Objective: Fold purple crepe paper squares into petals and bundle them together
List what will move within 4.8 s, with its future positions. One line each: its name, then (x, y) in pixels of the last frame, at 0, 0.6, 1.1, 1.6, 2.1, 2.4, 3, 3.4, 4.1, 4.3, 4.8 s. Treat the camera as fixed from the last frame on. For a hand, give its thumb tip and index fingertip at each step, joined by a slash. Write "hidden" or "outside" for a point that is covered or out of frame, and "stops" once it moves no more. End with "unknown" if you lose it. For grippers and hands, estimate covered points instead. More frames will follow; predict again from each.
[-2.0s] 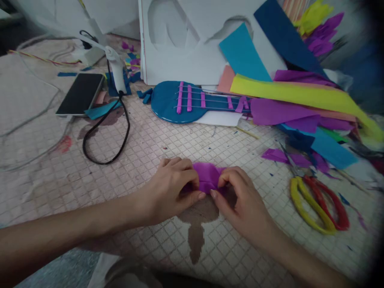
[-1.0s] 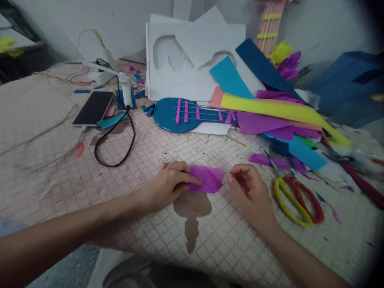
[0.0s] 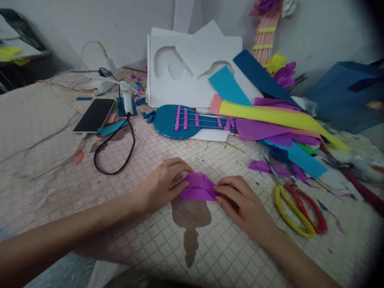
folded purple crepe paper petal: (197, 187) (197, 186) (197, 192) (198, 182) (207, 182) (211, 189) (213, 190) (213, 189) (214, 185) stops
left hand: (187, 181)/(194, 175) (186, 172)/(193, 166) (210, 181)/(216, 178) (205, 169)/(207, 167) (204, 168)/(199, 167) (196, 200)/(196, 170) (199, 199)/(205, 197) (200, 196)/(200, 197) (202, 189)/(203, 192) (203, 191)/(202, 191) (204, 193)/(202, 191)
right hand: (221, 199)/(213, 192) (221, 182)/(219, 185) (218, 185)/(217, 188) (226, 172)/(224, 167) (215, 181)/(217, 162) (219, 181)/(214, 171) (230, 188)/(223, 186) (230, 200)/(224, 199) (230, 197)/(225, 197) stops

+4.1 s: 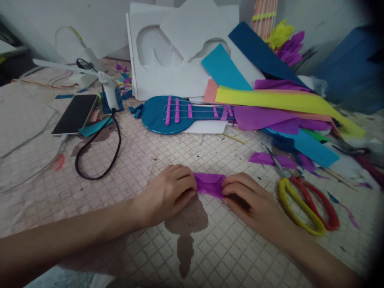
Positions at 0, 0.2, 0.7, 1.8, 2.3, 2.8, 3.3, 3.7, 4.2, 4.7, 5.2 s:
left hand: (195, 190)/(197, 193) (197, 192)/(196, 192) (198, 194)/(196, 192) (197, 187)/(194, 191) (195, 188)/(193, 191) (194, 187)/(195, 188) (194, 188)/(208, 187) (198, 189)/(201, 188) (195, 186)/(210, 182) (198, 187)/(208, 184) (199, 184)/(203, 186)
right hand: (228, 196)/(223, 197) (228, 194)/(224, 197) (228, 194)/(225, 197) (226, 189)/(225, 194) (225, 188)/(225, 193) (226, 188)/(225, 189) (226, 194)/(220, 192) (224, 190)/(221, 191) (232, 193)/(217, 179) (226, 198)/(213, 193) (225, 188)/(217, 189)

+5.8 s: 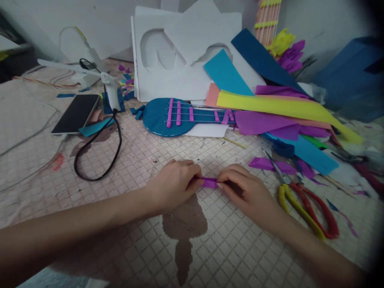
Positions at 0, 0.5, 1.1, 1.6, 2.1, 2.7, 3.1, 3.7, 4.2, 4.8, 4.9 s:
folded purple crepe paper petal: (209, 183) (210, 182) (209, 181) (209, 182) (209, 182) (208, 185) (209, 186) (205, 193) (210, 178) (215, 180) (216, 180)
left hand: (199, 181)/(198, 184) (195, 179)/(196, 183) (195, 177)/(196, 179) (195, 177)/(195, 179) (193, 177)/(195, 179) (204, 182)/(208, 182) (203, 183)/(208, 185) (205, 190)/(210, 195) (199, 156)/(201, 159) (202, 157)/(203, 168) (198, 150)/(201, 162)
right hand: (224, 184)/(220, 188) (226, 179)/(225, 182) (227, 178)/(226, 182) (227, 179)/(225, 179) (226, 179)/(225, 181) (222, 185)/(219, 179) (215, 191)/(212, 184) (216, 194)/(212, 197) (223, 186)/(224, 194) stops

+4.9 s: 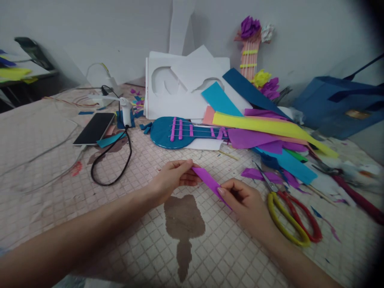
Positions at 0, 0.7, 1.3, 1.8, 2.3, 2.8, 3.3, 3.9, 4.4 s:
folded purple crepe paper petal: (212, 185) (205, 180) (212, 185) (216, 181) (213, 185) (209, 182) stops
blue paper guitar: (182, 132) (182, 132) (182, 132) (182, 132) (182, 132) (182, 132) (181, 131) (187, 107) (177, 129)
left hand: (197, 159)/(200, 170) (207, 175)/(204, 180) (207, 165)/(204, 173) (221, 176)/(214, 179) (222, 181)/(214, 182) (215, 175)/(208, 179) stops
right hand: (219, 189)/(220, 196) (213, 194)/(216, 201) (216, 189)/(219, 197) (222, 186)/(224, 195) (218, 189)/(222, 200) (223, 159)/(219, 150) (203, 138)/(193, 120) (207, 121)/(202, 101) (217, 138)/(208, 119)

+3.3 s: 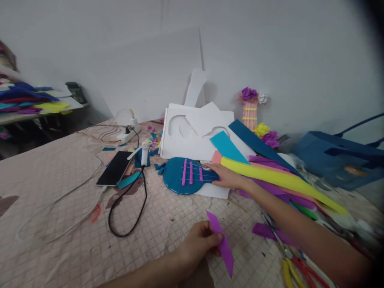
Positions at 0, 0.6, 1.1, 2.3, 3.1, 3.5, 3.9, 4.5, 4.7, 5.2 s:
folded purple crepe paper petal: (222, 242) (222, 243) (222, 242) (222, 241) (223, 240) (223, 241) (221, 241) (220, 241) (222, 241) (255, 259)
blue paper guitar: (193, 175) (200, 154) (190, 174) (192, 177) stops
bunch of colored crepe paper strips: (270, 178) (270, 178) (270, 178) (269, 183) (273, 165) (273, 176) stops
yellow-handled scissors: (291, 274) (291, 274) (291, 274) (291, 274) (291, 274) (291, 274) (291, 274) (291, 274) (291, 274) outside
left hand: (228, 237)/(222, 238) (228, 236)/(222, 239) (227, 236)/(222, 239) (229, 235)/(223, 237) (230, 235)/(227, 233) (230, 236)/(226, 232) (229, 238)/(223, 232) (226, 237)/(221, 235) (227, 237)/(223, 234) (259, 258)/(261, 257)
right hand: (213, 183)/(204, 165) (218, 169)/(213, 150) (227, 186)/(218, 167) (258, 195)/(254, 171) (274, 165)/(271, 159) (277, 176)/(271, 165) (347, 199)/(338, 196) (310, 279)/(309, 273) (306, 271)/(303, 269) (311, 279)/(308, 264)

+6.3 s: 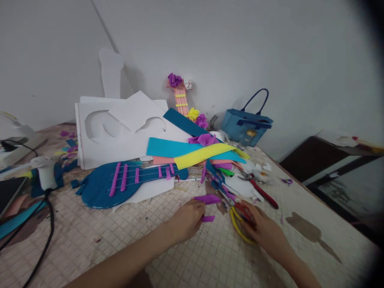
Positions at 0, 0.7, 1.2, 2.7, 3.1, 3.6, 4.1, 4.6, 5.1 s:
folded purple crepe paper petal: (205, 218) (206, 220) (176, 206) (165, 210) (166, 211) (160, 215) (157, 219) stops
folded purple crepe paper petal: (207, 199) (203, 199) (200, 201) (171, 218) (171, 217) (165, 219) (162, 222) stops
bunch of colored crepe paper strips: (204, 153) (204, 153) (204, 153) (204, 153) (204, 153) (204, 153) (203, 154) (208, 132) (211, 134)
left hand: (203, 220)/(209, 217) (201, 221)/(210, 221) (180, 203)/(183, 203) (164, 201)/(167, 207) (166, 206)/(168, 209) (163, 208)/(160, 212) (159, 211)/(157, 215) stops
right hand: (245, 220)/(241, 201) (202, 198)/(200, 195) (200, 201)/(197, 194) (166, 209)/(170, 207) (166, 207)/(170, 203) (176, 202)/(175, 193) (200, 157)/(198, 150) (210, 135)/(209, 131) (217, 137)/(217, 131)

